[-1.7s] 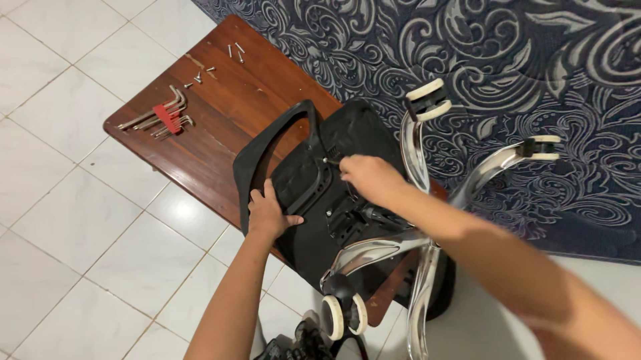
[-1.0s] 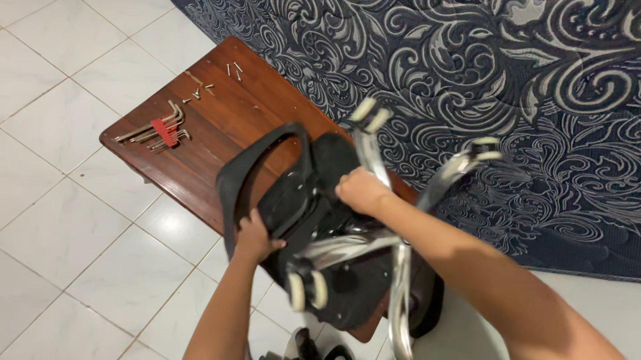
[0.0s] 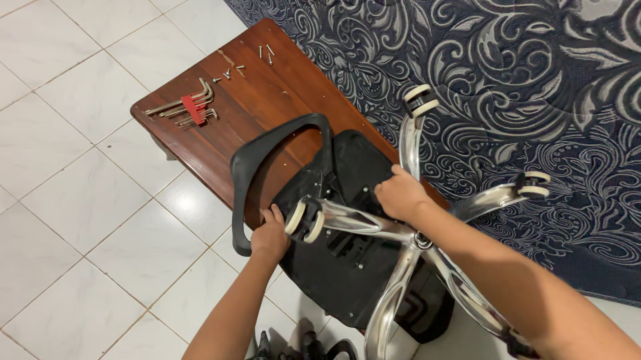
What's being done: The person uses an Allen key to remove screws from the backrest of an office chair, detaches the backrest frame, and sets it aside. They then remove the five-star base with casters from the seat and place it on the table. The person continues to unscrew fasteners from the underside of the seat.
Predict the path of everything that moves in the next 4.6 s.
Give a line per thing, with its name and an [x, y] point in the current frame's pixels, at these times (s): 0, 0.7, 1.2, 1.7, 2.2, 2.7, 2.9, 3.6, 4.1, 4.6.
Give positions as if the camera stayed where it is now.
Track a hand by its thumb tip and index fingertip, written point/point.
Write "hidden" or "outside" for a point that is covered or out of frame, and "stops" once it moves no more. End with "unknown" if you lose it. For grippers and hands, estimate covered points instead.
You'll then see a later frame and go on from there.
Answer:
black plastic loop armrest frame: [275, 168] [257, 146] [237, 112] [107, 73] hidden hidden hidden outside outside outside
black office chair with chrome five-star base: [366, 240] [367, 234] [354, 230] [352, 185] stops
single metal Allen key: hidden hidden [360, 186] hidden hidden hidden hidden hidden outside outside
silver screw: [329, 191] [304, 131] [284, 91] [209, 5] outside outside outside outside outside outside
left hand: [281, 232]/[271, 205] [284, 204]/[270, 197] [260, 180]/[243, 167] [141, 220]/[92, 185] outside unknown
right hand: [386, 197]/[391, 200] [386, 192]/[388, 194] [366, 191]/[370, 189] [426, 111]/[423, 145] outside outside outside outside outside outside

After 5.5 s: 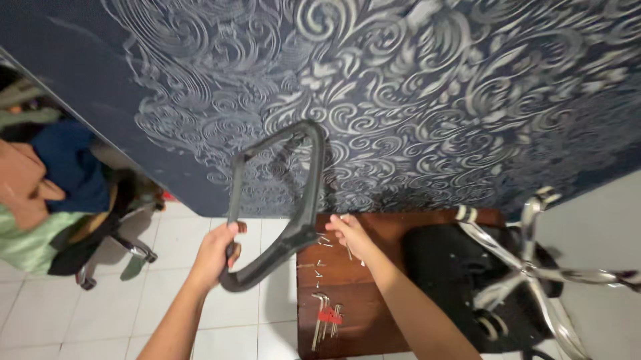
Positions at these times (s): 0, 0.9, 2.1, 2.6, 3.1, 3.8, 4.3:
black plastic loop armrest frame: [275, 205] [410, 221] [373, 303] [380, 268] [387, 263] [397, 254] [397, 254]
single metal Allen key: [348, 250] hidden hidden hidden hidden [403, 305] [391, 329]
hex key set in red holder: [329, 316] [329, 316] [329, 316] [329, 316] [329, 316] [329, 316] [348, 314]
left hand: [235, 225]/[245, 234] [297, 253]/[315, 262] [334, 328]/[329, 311] [351, 296]/[346, 284] [363, 286]/[360, 274] [353, 294]/[350, 281] [349, 315]/[350, 303]
right hand: [335, 219]/[337, 224] outside [424, 317]/[430, 305] [413, 303]/[423, 292] [420, 297]/[425, 287] [403, 317]/[406, 317] [394, 320]/[396, 317]

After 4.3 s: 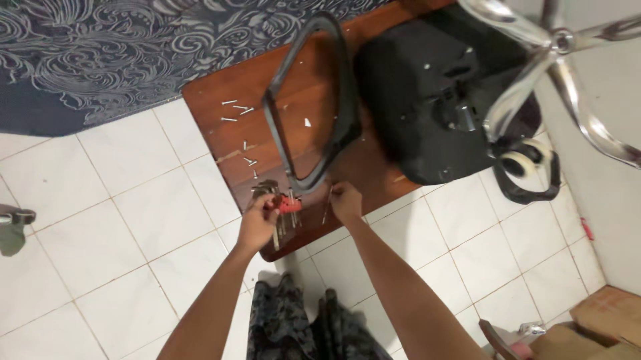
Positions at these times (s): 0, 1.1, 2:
single metal Allen key: [327, 208] [420, 320] hidden
hex key set in red holder: [286, 205] [275, 213] [275, 213]
left hand: [277, 211]/[273, 197] [532, 112]/[500, 77] [495, 52]/[475, 69]
right hand: [334, 191]/[335, 188] outside outside

